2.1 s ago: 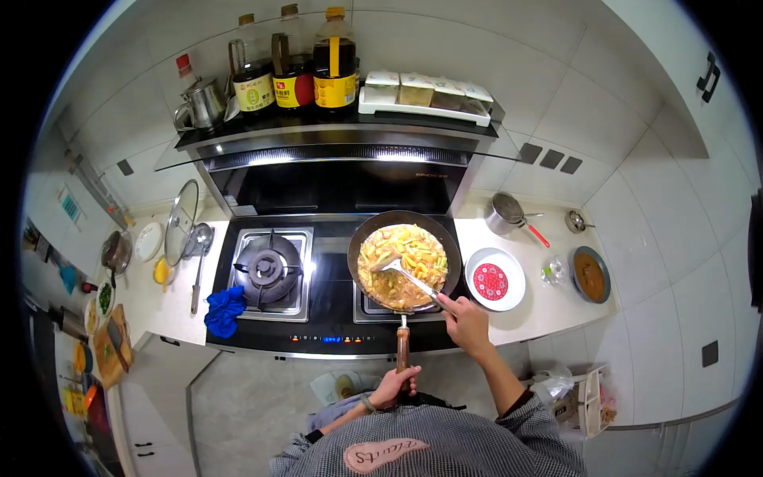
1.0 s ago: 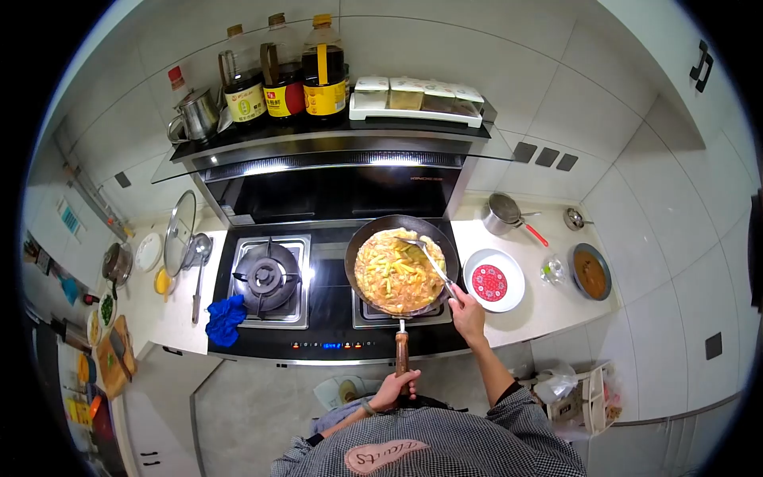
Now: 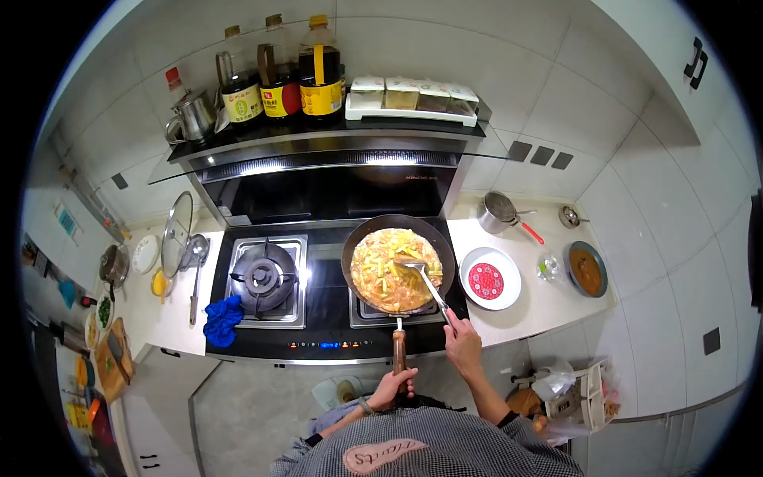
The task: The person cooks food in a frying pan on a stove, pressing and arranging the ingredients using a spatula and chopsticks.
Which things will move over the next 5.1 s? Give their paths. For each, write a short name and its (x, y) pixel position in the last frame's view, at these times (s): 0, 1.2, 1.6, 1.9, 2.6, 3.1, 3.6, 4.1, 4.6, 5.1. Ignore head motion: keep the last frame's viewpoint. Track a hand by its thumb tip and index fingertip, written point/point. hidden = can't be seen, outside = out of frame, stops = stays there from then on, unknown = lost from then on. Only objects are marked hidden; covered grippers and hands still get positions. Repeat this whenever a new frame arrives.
metal spatula with reddish handle: (432, 289) (401, 293) (412, 297) (416, 305) (448, 315) (454, 291) (451, 264) (398, 266) (418, 297) (436, 295)
right hand: (447, 328)/(449, 311) (429, 329)/(425, 312) (441, 335)/(438, 316) (446, 342)/(444, 326) (482, 338)/(477, 323) (483, 320)/(480, 306) (464, 291)/(468, 282) (425, 295)/(422, 281) (447, 330)/(442, 314) (463, 328)/(462, 311)

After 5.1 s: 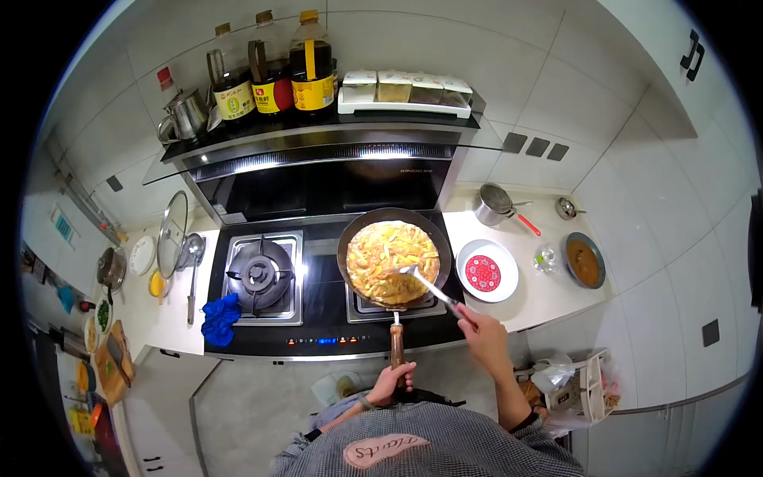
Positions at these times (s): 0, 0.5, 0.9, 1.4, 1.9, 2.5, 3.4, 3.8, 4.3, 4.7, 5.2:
metal spatula with reddish handle: (433, 289) (419, 256) (407, 274) (413, 290) (416, 297) (413, 293) (438, 267) (395, 260) (453, 302) (432, 292) (410, 280)
right hand: (460, 321)/(459, 304) (434, 285)/(437, 272) (427, 310)/(427, 294) (437, 325)/(435, 309) (444, 332)/(441, 315) (437, 329)/(436, 313) (448, 286)/(450, 276) (421, 289)/(422, 276) (488, 326)/(480, 310) (459, 316)/(456, 305) (439, 311)/(436, 297)

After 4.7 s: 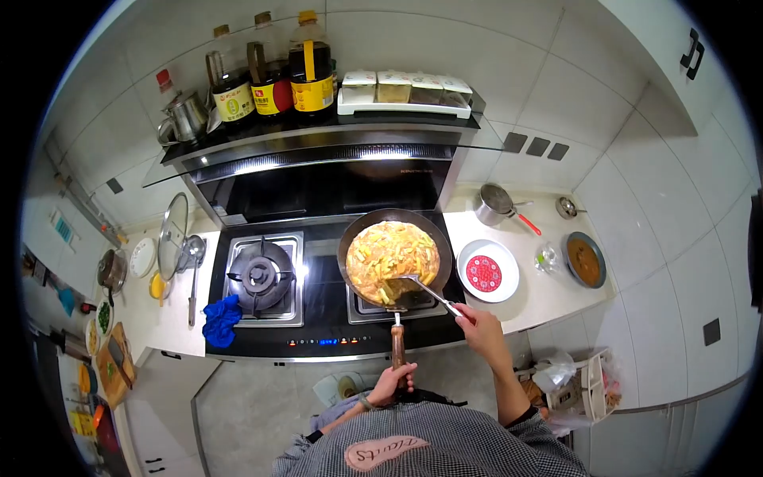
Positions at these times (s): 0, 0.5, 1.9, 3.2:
metal spatula with reddish handle: (433, 293) (411, 281) (401, 265) (440, 281)
right hand: (460, 317)/(457, 306) (440, 312)/(437, 298) (429, 303)/(425, 289) (459, 318)/(460, 306)

